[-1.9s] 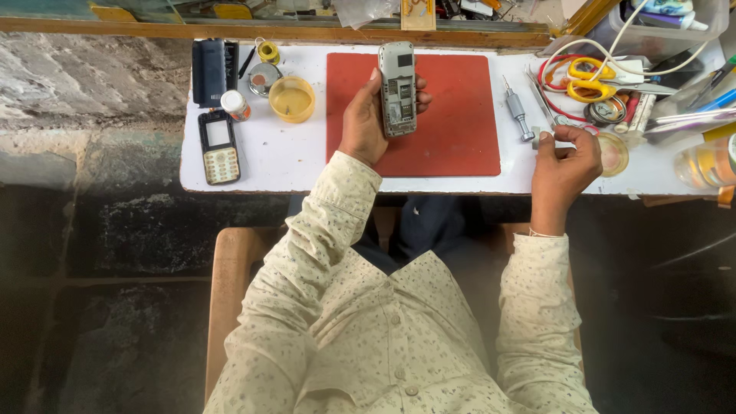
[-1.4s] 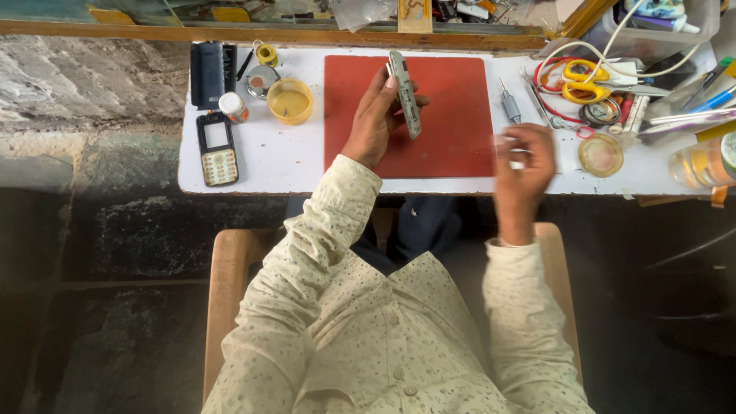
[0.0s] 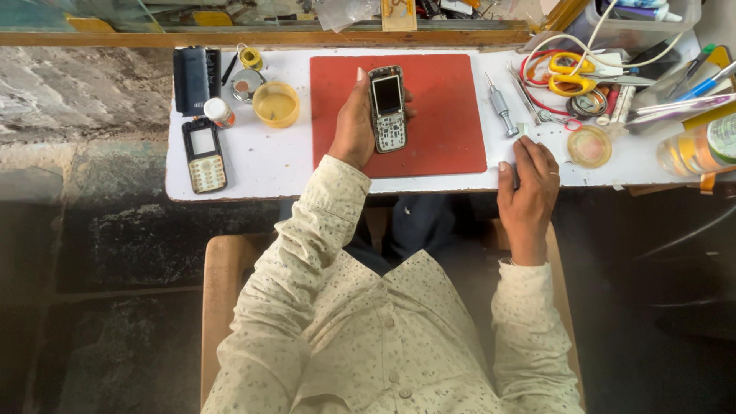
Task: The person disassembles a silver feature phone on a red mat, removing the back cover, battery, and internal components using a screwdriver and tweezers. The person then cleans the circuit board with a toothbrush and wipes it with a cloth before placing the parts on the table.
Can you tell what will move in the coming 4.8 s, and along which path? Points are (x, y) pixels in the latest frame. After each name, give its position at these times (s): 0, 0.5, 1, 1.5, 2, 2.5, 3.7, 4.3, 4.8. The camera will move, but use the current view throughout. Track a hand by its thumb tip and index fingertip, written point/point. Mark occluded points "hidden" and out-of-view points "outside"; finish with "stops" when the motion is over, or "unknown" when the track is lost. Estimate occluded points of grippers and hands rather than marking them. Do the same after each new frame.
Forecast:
silver phone housing frame: (388, 109) (388, 110) (388, 109) (391, 107) (398, 84) (403, 105) (386, 109) stops
phone circuit board with screen: (388, 109) (388, 110) (388, 110) (391, 108) (398, 87) (403, 105) (386, 109) stops
small flat metal blade: (520, 130) (513, 161) (517, 168) (517, 168) (517, 168) (517, 168) (509, 177) (442, 144) (423, 134)
left hand: (357, 73)/(397, 79) (357, 72)/(399, 79) (358, 71)/(398, 79) (362, 70)/(401, 79) (370, 79)/(395, 81) (386, 69)/(408, 72) (356, 70)/(396, 78) stops
right hand: (504, 163)/(518, 143) (513, 195)/(512, 178) (440, 185)/(444, 174) (410, 166)/(413, 164) (329, 122)/(335, 118) (274, 130)/(277, 134) (507, 194)/(517, 179) (438, 157)/(448, 137) (420, 139)/(425, 130)

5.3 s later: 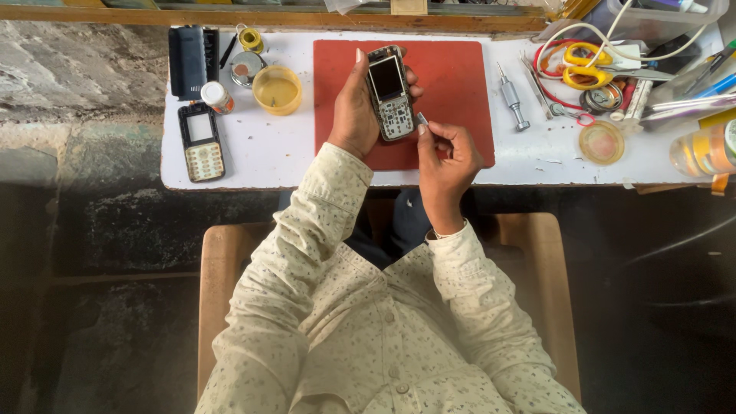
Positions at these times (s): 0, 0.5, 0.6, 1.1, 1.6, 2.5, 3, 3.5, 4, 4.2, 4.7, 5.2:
small flat metal blade: (422, 120) (419, 120) (419, 122) (417, 129) (431, 116) (418, 76) (416, 78) (419, 80) (423, 77) (435, 72) (428, 79) (395, 98)
left hand: (355, 53)/(401, 55) (355, 50)/(402, 54) (357, 53)/(404, 56) (359, 52)/(407, 62) (358, 53)/(404, 56) (365, 58)/(405, 57) (369, 57)/(405, 63) (367, 59)/(407, 67) (368, 56)/(407, 66) (366, 56)/(410, 59) (370, 63)/(402, 44) (369, 67)/(393, 46)
right hand: (423, 127)/(430, 127) (420, 128)/(428, 129) (421, 131)/(427, 129) (424, 134)/(430, 131) (436, 122)/(442, 114) (420, 89)/(423, 81) (418, 91)/(419, 82) (425, 89)/(427, 81) (427, 88)/(431, 78) (439, 83)/(444, 68) (433, 89)/(437, 75) (397, 113)/(400, 102)

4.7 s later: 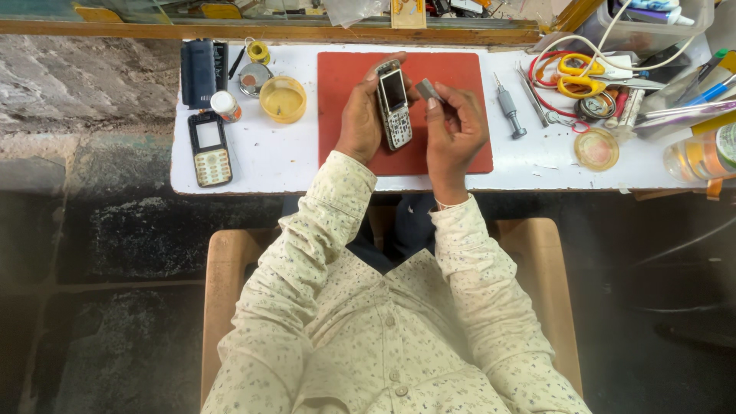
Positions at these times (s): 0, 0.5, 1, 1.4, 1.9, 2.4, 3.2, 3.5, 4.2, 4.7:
silver phone housing frame: (393, 106) (387, 98) (388, 97) (391, 89) (391, 91) (393, 107) (397, 115) stops
phone circuit board with screen: (396, 106) (393, 96) (395, 94) (398, 91) (401, 99) (403, 111) (419, 106) (421, 105) (424, 106) (426, 125)
small flat metal blade: (428, 90) (395, 107) (395, 105) (398, 107) (415, 109) (431, 111) hidden hidden hidden hidden
left hand: (372, 75)/(403, 56) (371, 79)/(394, 59) (374, 80)/(395, 58) (381, 77)/(393, 58) (395, 81)/(388, 59) (390, 80)/(383, 59) (400, 87)/(404, 62) (402, 86)/(405, 62) (401, 83)/(408, 62) (405, 89)/(411, 62)
right hand: (432, 100)/(436, 86) (398, 123)/(401, 112) (400, 119)/(401, 110) (398, 119)/(398, 112) (413, 112)/(414, 104) (438, 121)/(431, 114) (432, 115)/(425, 107) (440, 111)/(431, 104) (447, 105)/(433, 105) (432, 113)/(430, 107)

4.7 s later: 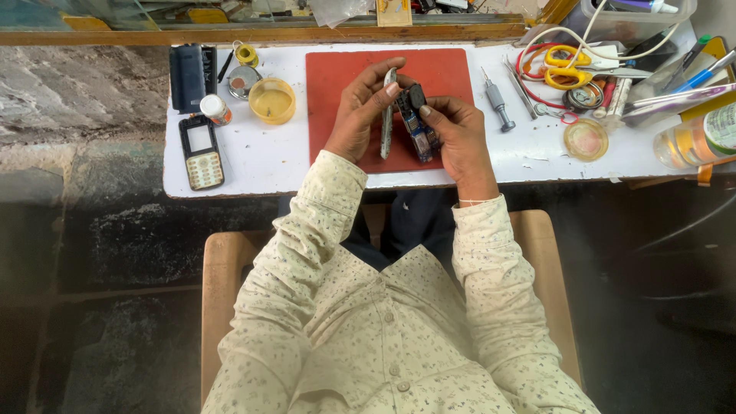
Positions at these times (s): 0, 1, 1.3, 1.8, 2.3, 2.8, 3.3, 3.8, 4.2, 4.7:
silver phone housing frame: (388, 114) (169, 80) (177, 81) (187, 81) stops
phone circuit board with screen: (419, 122) (425, 118) (425, 120) (421, 119) (424, 114) (415, 110) (416, 104) (415, 107) (417, 108) (424, 112)
small flat metal blade: hidden hidden hidden hidden hidden hidden (456, 92) (492, 99) hidden hidden
left hand: (396, 87)/(401, 60) (134, 39)/(145, 43) (150, 33)/(154, 47) (151, 29)/(158, 52) (383, 100)/(374, 74) (407, 101)/(410, 83) (409, 100)/(409, 71) (408, 104)/(405, 69) (411, 107)/(409, 71) (418, 112)/(421, 72)
right hand: (424, 111)/(422, 104) (433, 106)/(431, 99) (433, 107)/(431, 101) (428, 108)/(426, 100) (432, 104)/(433, 98) (440, 103)/(433, 98) (456, 103)/(456, 95) (491, 107)/(490, 99) (473, 109)/(479, 94) (429, 100)/(440, 74)

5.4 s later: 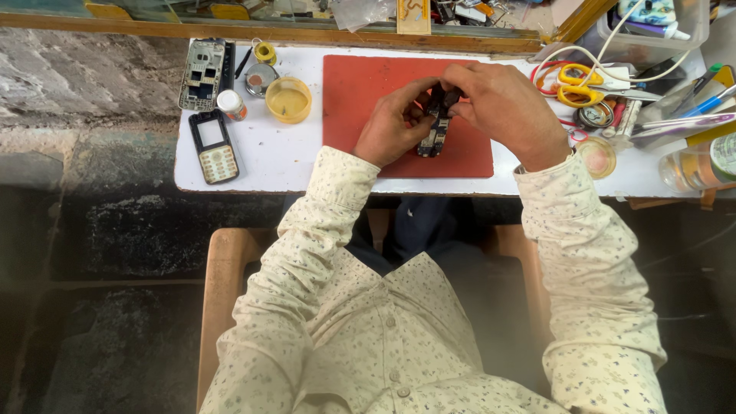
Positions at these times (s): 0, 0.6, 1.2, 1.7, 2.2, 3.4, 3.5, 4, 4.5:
phone circuit board with screen: (436, 120) (435, 117) (433, 106) (436, 111) (433, 114) (414, 119) stops
small flat metal blade: hidden hidden (501, 114) (501, 114) (501, 114) (499, 111) (500, 112) (504, 145) (495, 180)
left hand: (430, 121)/(436, 81) (429, 119)/(434, 82) (425, 104)/(417, 68) (413, 103)/(418, 73) (409, 89)/(416, 78) (424, 105)/(428, 84) (423, 104)/(429, 83) (418, 103)/(424, 81) (425, 107)/(428, 88)
right hand: (451, 108)/(452, 86) (450, 103)/(455, 78) (444, 119)/(435, 98) (456, 115)/(447, 97) (451, 116)/(445, 98) (491, 133)/(492, 120) (493, 134)/(492, 121) (497, 174)/(498, 154) (508, 193)/(503, 185)

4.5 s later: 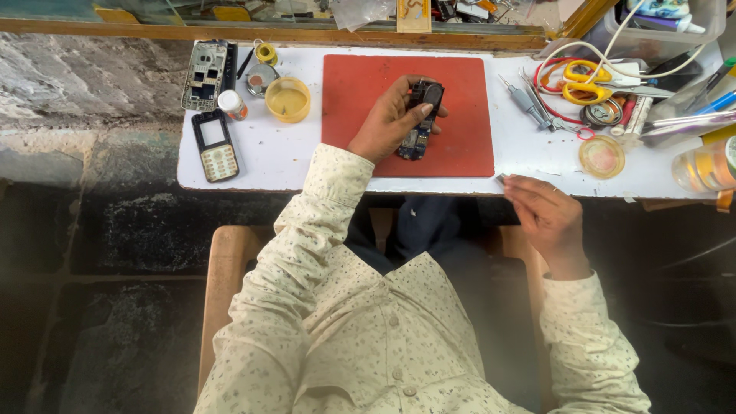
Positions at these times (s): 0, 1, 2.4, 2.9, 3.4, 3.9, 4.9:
phone circuit board with screen: (420, 120) (427, 128) stops
small flat metal blade: (501, 179) (456, 102) stops
left hand: (430, 106)/(434, 86) (438, 126)/(446, 108) (442, 130)/(450, 107) (442, 128)/(451, 107) (440, 125)/(451, 104) (441, 126)/(449, 103) (440, 114)/(452, 108)
right hand: (515, 193)/(509, 185) (466, 101)/(464, 91) (468, 100)/(457, 91) (462, 97)/(453, 87) (468, 105)/(460, 92) (468, 107)/(457, 95) (468, 110)/(462, 99)

